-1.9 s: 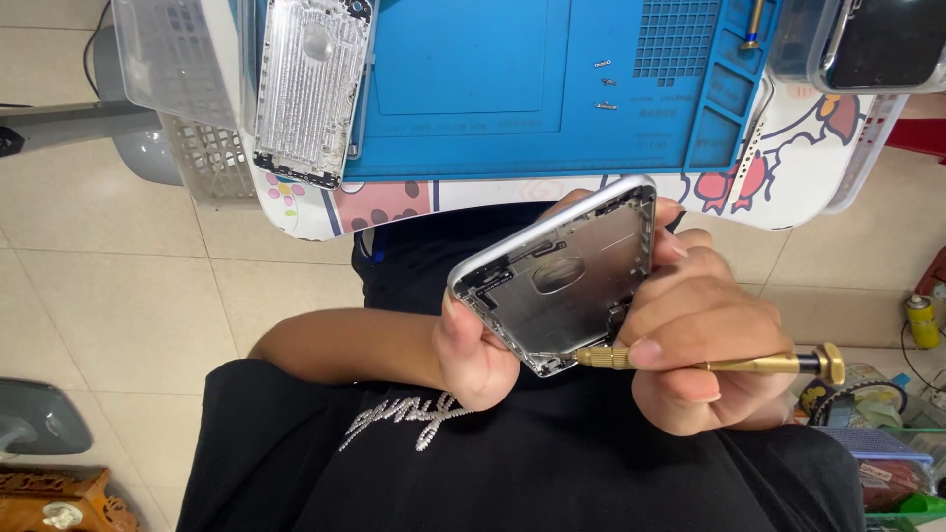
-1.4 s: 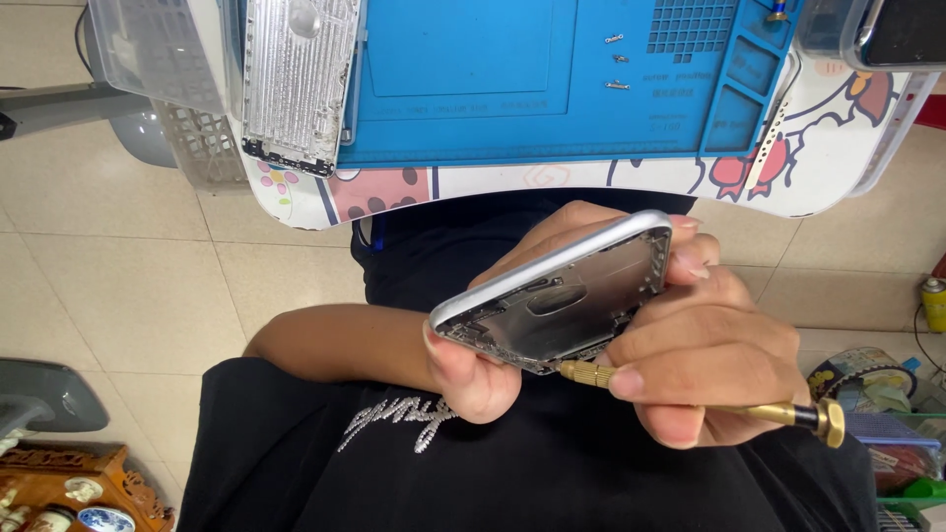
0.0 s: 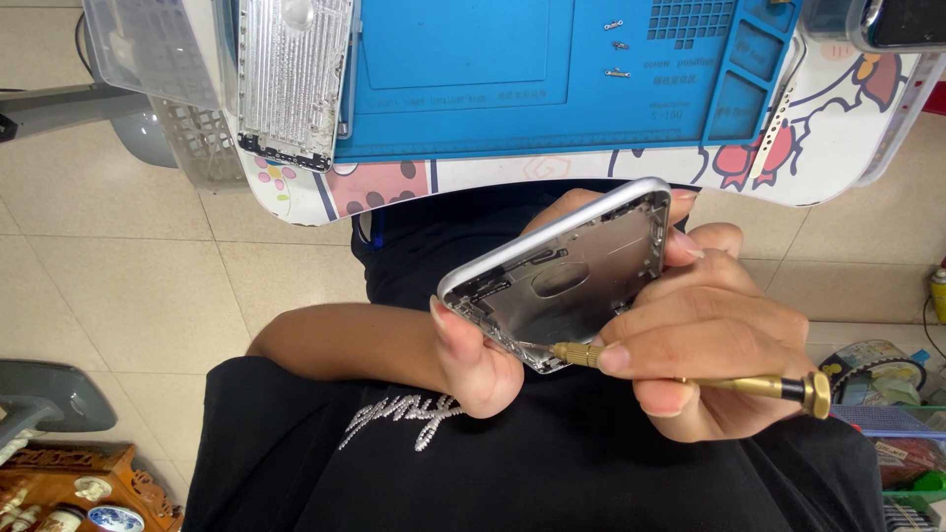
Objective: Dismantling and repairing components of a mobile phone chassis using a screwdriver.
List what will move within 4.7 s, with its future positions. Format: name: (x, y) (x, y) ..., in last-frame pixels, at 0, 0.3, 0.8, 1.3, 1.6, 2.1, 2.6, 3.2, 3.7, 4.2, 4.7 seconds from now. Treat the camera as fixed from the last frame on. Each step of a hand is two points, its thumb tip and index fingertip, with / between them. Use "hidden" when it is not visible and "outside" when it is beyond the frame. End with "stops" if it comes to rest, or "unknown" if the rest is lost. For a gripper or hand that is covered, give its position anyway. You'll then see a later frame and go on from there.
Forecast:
silver phone housing with black components: (559, 281) (576, 272) (569, 279) (581, 283) (581, 276) (575, 273) (570, 276) (570, 275) (566, 265) (565, 266) (563, 274)
gold precision screwdriver: (683, 372) (673, 355) (655, 342) (639, 341) (639, 328) (623, 332) (621, 329) (623, 317) (613, 314) (614, 318) (615, 322)
left hand: (428, 311)/(641, 206) (453, 254)/(638, 211) (438, 206)/(644, 180) (462, 198)/(633, 211) (471, 183)/(648, 183) (467, 162)/(648, 156) (461, 164)/(643, 179) (465, 163)/(640, 173) (461, 157)/(637, 169) (451, 147)/(648, 147) (462, 151)/(647, 154)
right hand: (644, 397)/(621, 358) (626, 358)/(628, 322) (620, 365)/(636, 319) (619, 398)/(626, 312) (616, 364)/(633, 299) (590, 362)/(633, 297) (590, 364)/(628, 305) (606, 339)/(637, 308) (589, 341)/(632, 305) (583, 330)/(636, 297) (581, 351)/(626, 299)

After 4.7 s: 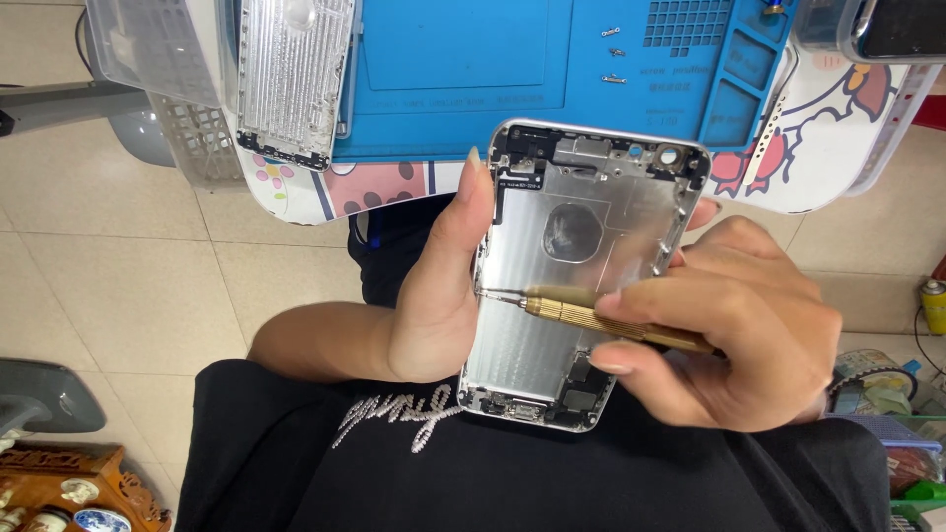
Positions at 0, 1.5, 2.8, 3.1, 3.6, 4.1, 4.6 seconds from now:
silver phone housing with black components: (568, 275) (542, 243) (495, 15) (477, 16) stops
gold precision screwdriver: (618, 324) (783, 281) (795, 219) (788, 217) (787, 203) (747, 187) (697, 221)
tiny metal bracket: (610, 31) (610, 31) (610, 31) (610, 31) (612, 18) (610, 114) (608, 218)
left hand: (472, 151)/(651, 159) (469, 112)/(606, 141) (486, 33)/outside (625, 41)/(627, 11) (642, 5)/outside (614, 114)/(611, 122) (589, 227)/(608, 229)
right hand: (584, 352)/(630, 300) (845, 292)/(841, 277) (770, 203)/(730, 217) (760, 199)/(725, 214) (760, 187)/(729, 204) (694, 190)/(690, 183) (610, 218)/(622, 209)

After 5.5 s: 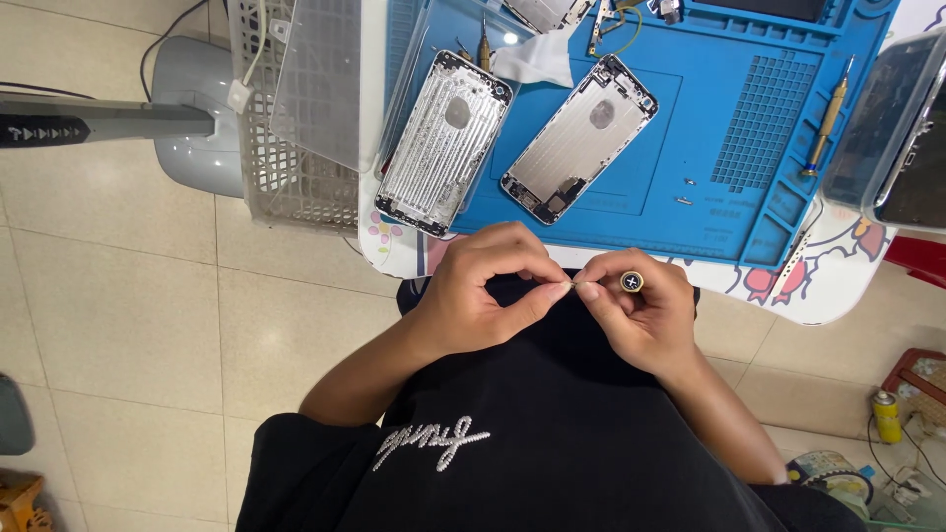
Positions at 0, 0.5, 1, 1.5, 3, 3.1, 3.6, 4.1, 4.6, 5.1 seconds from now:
gold precision screwdriver: (630, 282) (623, 286) (659, 294) (676, 299) (767, 319) (766, 334) (742, 346) (673, 352) (654, 359) (664, 343)
ribbed silver phone housing: (443, 143) (443, 143) (423, 135) (468, 180) (618, 320) (613, 337) (620, 329) (606, 347) (605, 345) (613, 351)
tiny metal bracket: (572, 282) (571, 286) (598, 287) (613, 296) (646, 310) (640, 324) (640, 312) hidden hidden hidden
left hand: (563, 289)/(560, 284) (556, 289)/(550, 276) (453, 215)/(356, 119) (471, 264)/(385, 161) (590, 296)/(610, 262) (602, 285)/(638, 287) (596, 240)/(647, 280) (617, 267)/(660, 289) (620, 267)/(654, 284) (619, 276)/(648, 293)
right hand: (584, 281)/(586, 278) (587, 290)/(587, 284) (616, 293)/(619, 290) (631, 302)/(634, 300) (679, 310)/(689, 305) (676, 326)/(684, 317) (680, 316)/(692, 300) (641, 328)/(644, 311) (655, 325)/(640, 303) (654, 332)/(655, 310)

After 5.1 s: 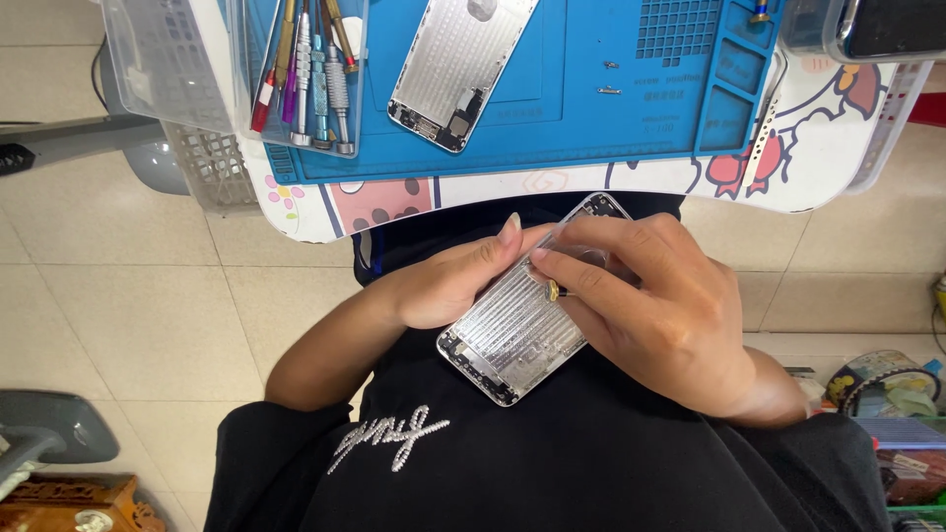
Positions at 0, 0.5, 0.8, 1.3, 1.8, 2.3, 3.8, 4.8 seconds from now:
gold precision screwdriver: (560, 291) (660, 326) (590, 316) (582, 334) (578, 335) (583, 326) (588, 318) (589, 275)
ribbed silver phone housing: (535, 301) (554, 286) (550, 293) (551, 295) (552, 295) (546, 304) (545, 301) (527, 286)
left hand: (515, 220)/(574, 229) (513, 211)/(590, 232) (509, 211)/(589, 251) (510, 222)/(588, 254) (508, 221)/(590, 253) (516, 229)/(592, 276) (516, 224)/(588, 273) (494, 214)/(579, 250)
right hand: (556, 278)/(537, 256) (601, 287)/(595, 259) (592, 293)/(549, 262) (582, 315)/(535, 270) (582, 315)/(534, 274) (546, 303)/(551, 278) (580, 303)/(540, 287) (574, 267)/(535, 244)

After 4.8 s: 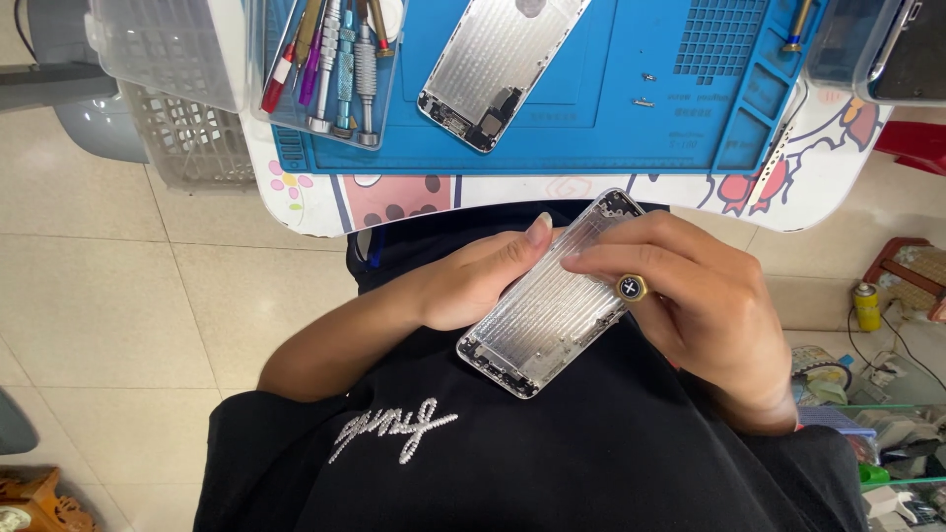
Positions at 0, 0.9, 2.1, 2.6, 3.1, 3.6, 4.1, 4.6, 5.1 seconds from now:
gold precision screwdriver: (633, 288) (590, 300) (571, 287) (570, 277) (567, 279) (564, 280) (560, 283) (627, 294) (719, 243)
ribbed silver phone housing: (559, 294) (559, 306) (551, 299) (549, 297) (549, 297) (550, 298) (549, 299) (550, 300) (571, 309)
left hand: (536, 221)/(606, 259) (543, 226)/(601, 286) (537, 222)/(594, 269) (536, 221)/(592, 272) (535, 220)/(589, 274) (536, 223)/(588, 281) (534, 222)/(590, 275) (527, 218)/(590, 260) (548, 230)/(590, 280)
right hand: (613, 278)/(582, 255) (570, 288)/(559, 275) (576, 279)/(560, 257) (571, 281)/(562, 254) (571, 282)/(561, 254) (564, 280)/(561, 255) (565, 286)/(557, 257) (625, 288)/(612, 264) (716, 342)/(667, 195)

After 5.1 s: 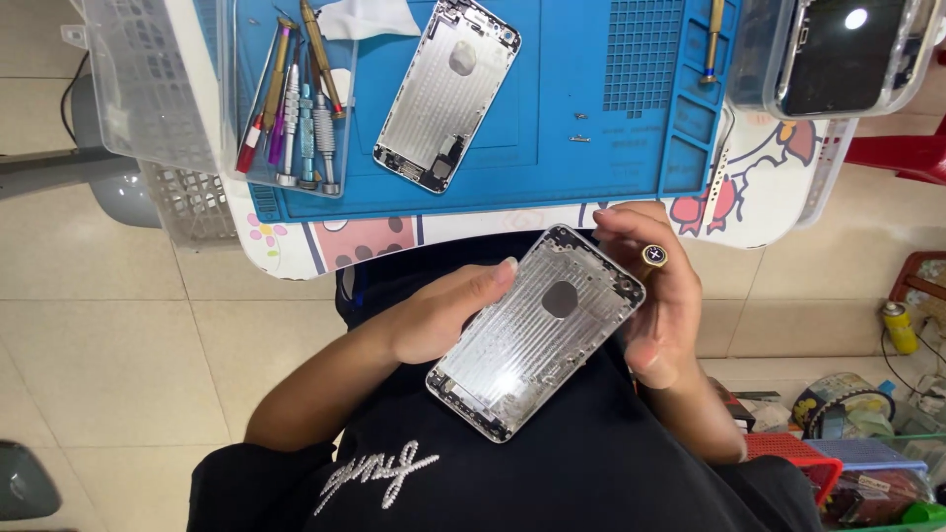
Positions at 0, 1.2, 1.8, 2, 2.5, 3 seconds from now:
gold precision screwdriver: (650, 266) (641, 244) (637, 245) (636, 244) (641, 237) (640, 237)
ribbed silver phone housing: (535, 334) (568, 312) (564, 311) stops
left hand: (505, 261)/(555, 306) (518, 282)/(525, 254) (515, 280)/(520, 254) stops
right hand: (645, 359)/(609, 223) (608, 384)/(599, 228) (599, 376)/(594, 227) (597, 374)/(595, 225) (618, 358)/(599, 221) (612, 358)/(595, 213)

